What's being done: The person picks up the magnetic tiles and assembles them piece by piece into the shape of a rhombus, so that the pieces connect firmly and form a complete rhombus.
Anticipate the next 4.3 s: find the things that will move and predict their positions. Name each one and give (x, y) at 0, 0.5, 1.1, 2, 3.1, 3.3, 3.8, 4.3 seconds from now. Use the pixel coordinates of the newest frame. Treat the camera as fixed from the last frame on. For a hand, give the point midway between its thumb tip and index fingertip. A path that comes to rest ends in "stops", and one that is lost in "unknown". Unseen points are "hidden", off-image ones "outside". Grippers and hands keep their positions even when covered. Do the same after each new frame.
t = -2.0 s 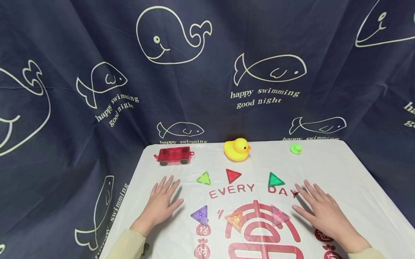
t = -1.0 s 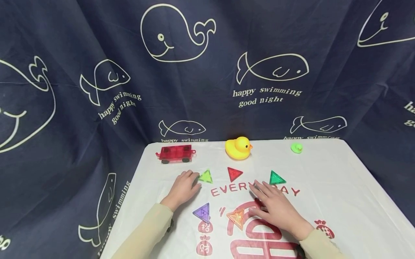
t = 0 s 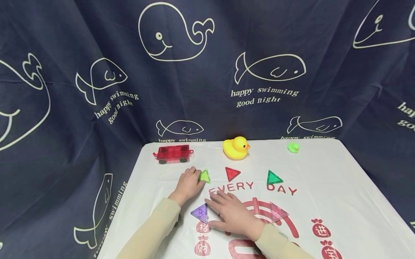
purple triangle tile: (201, 213) (201, 213) (201, 213) (200, 213) (205, 200) (207, 197) (208, 191) (208, 187)
left hand: (206, 177) (206, 179) (206, 179) (205, 179) (204, 182) (205, 182) stops
right hand: (210, 213) (207, 217) (205, 217) (206, 218) (212, 202) (214, 199) (215, 192) (215, 190)

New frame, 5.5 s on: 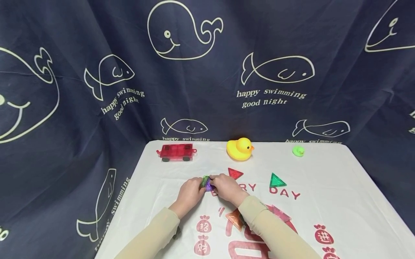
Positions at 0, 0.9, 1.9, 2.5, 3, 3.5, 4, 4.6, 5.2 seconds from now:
right hand: (215, 188) (215, 187) (216, 186) (238, 176) (239, 176) (241, 176) (242, 176) (243, 176) (238, 180)

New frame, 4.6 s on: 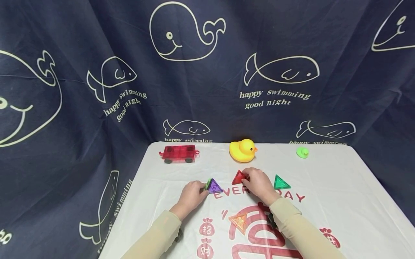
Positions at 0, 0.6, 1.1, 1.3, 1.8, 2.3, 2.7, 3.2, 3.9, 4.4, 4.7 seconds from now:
red triangle tile: (239, 178) (234, 179) (229, 180) (226, 180) (222, 181) (219, 181) (217, 181) stops
right hand: (246, 178) (241, 182) (235, 183) (231, 185) (226, 186) (223, 185) (221, 186) (220, 186) (220, 187) (220, 190) (222, 190)

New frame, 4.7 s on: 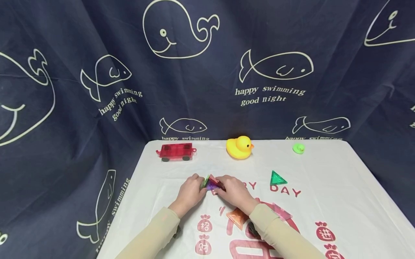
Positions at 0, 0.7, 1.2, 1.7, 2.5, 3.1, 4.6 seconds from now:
dark green triangle tile: (277, 178) (277, 178) (277, 178) (277, 180) (277, 179) (277, 180) (267, 186)
orange triangle tile: (237, 217) (237, 217) (237, 217) (238, 218) (238, 219) (238, 218) (235, 209)
left hand: (209, 186) (209, 189) (224, 204) (240, 216) (241, 219) (240, 218) (234, 212)
right hand: (219, 187) (248, 178) (272, 175) (280, 180) (280, 180) (279, 181) (268, 187)

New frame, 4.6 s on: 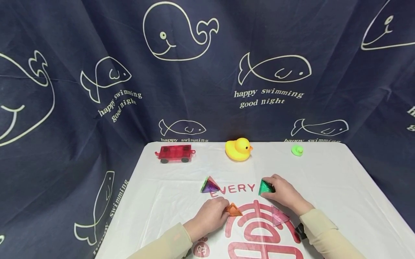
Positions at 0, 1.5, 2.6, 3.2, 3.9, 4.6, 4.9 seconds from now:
dark green triangle tile: (266, 188) (246, 195) stops
orange triangle tile: (233, 211) (232, 195) (237, 191) stops
left hand: (233, 214) (233, 199) (238, 198) stops
right hand: (266, 189) (245, 196) stops

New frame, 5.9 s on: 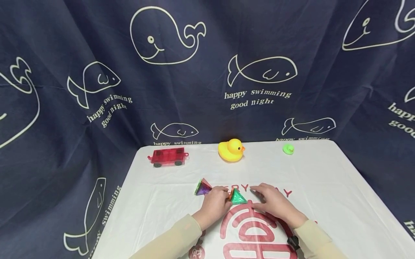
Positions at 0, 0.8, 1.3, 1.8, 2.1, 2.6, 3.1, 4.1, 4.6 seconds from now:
pink triangle tile: hidden (272, 215) (272, 215) (272, 215) (272, 212) (273, 206) (273, 202) (259, 195) (252, 193)
right hand: (255, 199) (278, 216) (275, 216) (276, 217) (276, 216) (278, 209) (278, 205) (265, 197) (256, 198)

